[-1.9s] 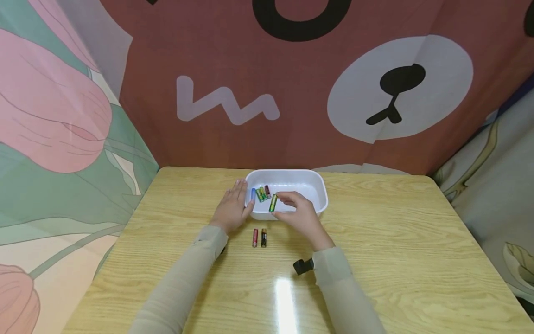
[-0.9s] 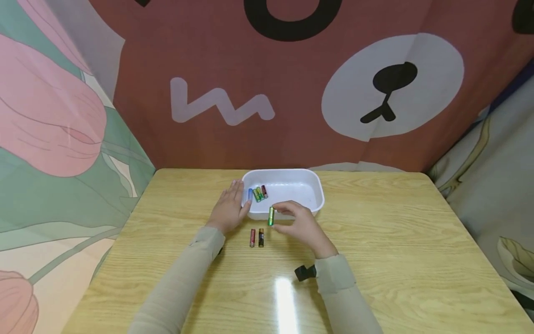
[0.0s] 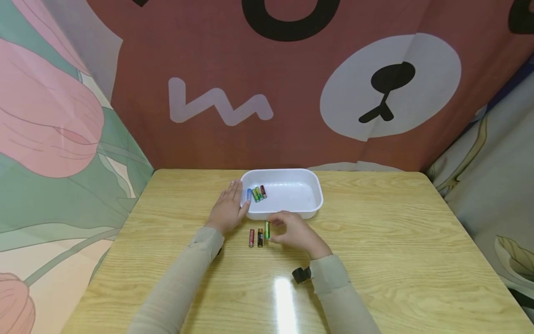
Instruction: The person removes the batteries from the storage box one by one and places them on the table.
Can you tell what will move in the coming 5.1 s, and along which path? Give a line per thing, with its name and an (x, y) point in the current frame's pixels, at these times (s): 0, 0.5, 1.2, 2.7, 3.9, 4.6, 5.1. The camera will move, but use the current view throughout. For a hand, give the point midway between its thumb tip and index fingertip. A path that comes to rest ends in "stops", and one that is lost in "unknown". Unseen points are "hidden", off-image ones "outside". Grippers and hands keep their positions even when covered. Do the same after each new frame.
right hand: (270, 230) (270, 234) (270, 237) (270, 238) (271, 224) (272, 202) (270, 193)

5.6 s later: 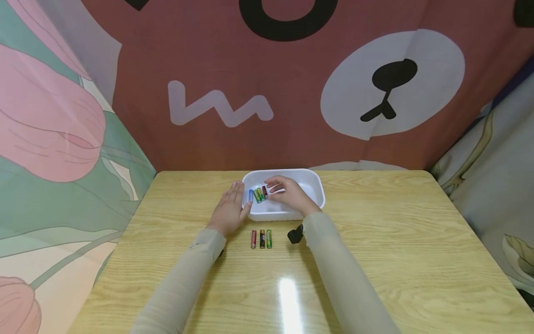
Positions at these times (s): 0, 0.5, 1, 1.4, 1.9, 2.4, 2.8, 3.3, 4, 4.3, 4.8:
right hand: (269, 189) (267, 188) (266, 192) (266, 194) (267, 197) (268, 199) (267, 200) (265, 196) (264, 190) (265, 188) (269, 188)

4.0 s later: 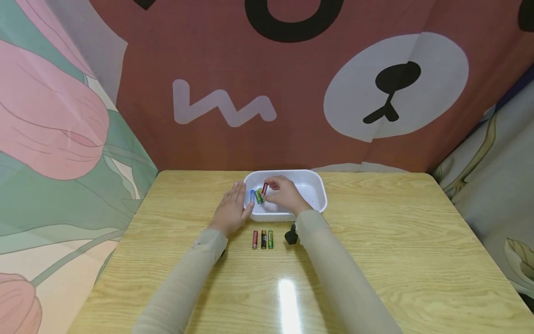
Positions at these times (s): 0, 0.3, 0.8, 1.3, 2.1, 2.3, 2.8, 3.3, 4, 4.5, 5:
dark red battery: (264, 188) (265, 188) (269, 188) (274, 193) (278, 210) (278, 214) (279, 224) (280, 230) (280, 236) stops
right hand: (266, 190) (267, 189) (271, 188) (276, 192) (280, 211) (281, 216) (281, 225) (282, 231) (281, 236) stops

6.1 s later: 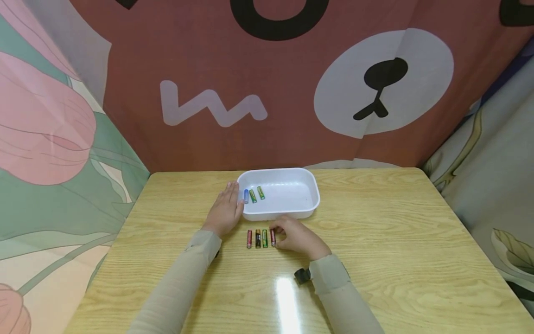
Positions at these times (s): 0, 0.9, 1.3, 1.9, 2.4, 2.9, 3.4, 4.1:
right hand: (273, 238) (272, 232) (270, 224) (265, 208) (264, 192) (261, 189) (261, 189) (261, 193)

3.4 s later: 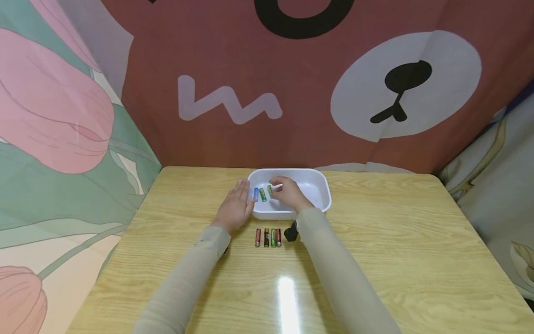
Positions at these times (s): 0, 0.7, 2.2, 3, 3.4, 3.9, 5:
green battery: (270, 191) (271, 191) (270, 195) (270, 193) (269, 192) (269, 192) (275, 205)
right hand: (272, 188) (272, 192) (271, 197) (271, 193) (270, 192) (270, 193) (276, 206)

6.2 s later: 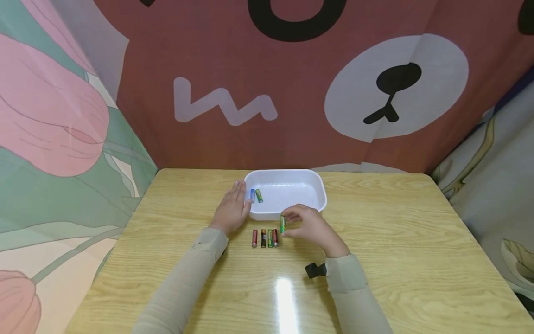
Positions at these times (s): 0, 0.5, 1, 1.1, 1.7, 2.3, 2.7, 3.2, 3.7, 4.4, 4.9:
green battery: (282, 225) (284, 230) (284, 235) stops
right hand: (283, 226) (284, 232) (283, 238) (283, 238) (283, 240) (283, 239) (283, 240) (282, 239) (282, 238) (282, 227) (281, 216)

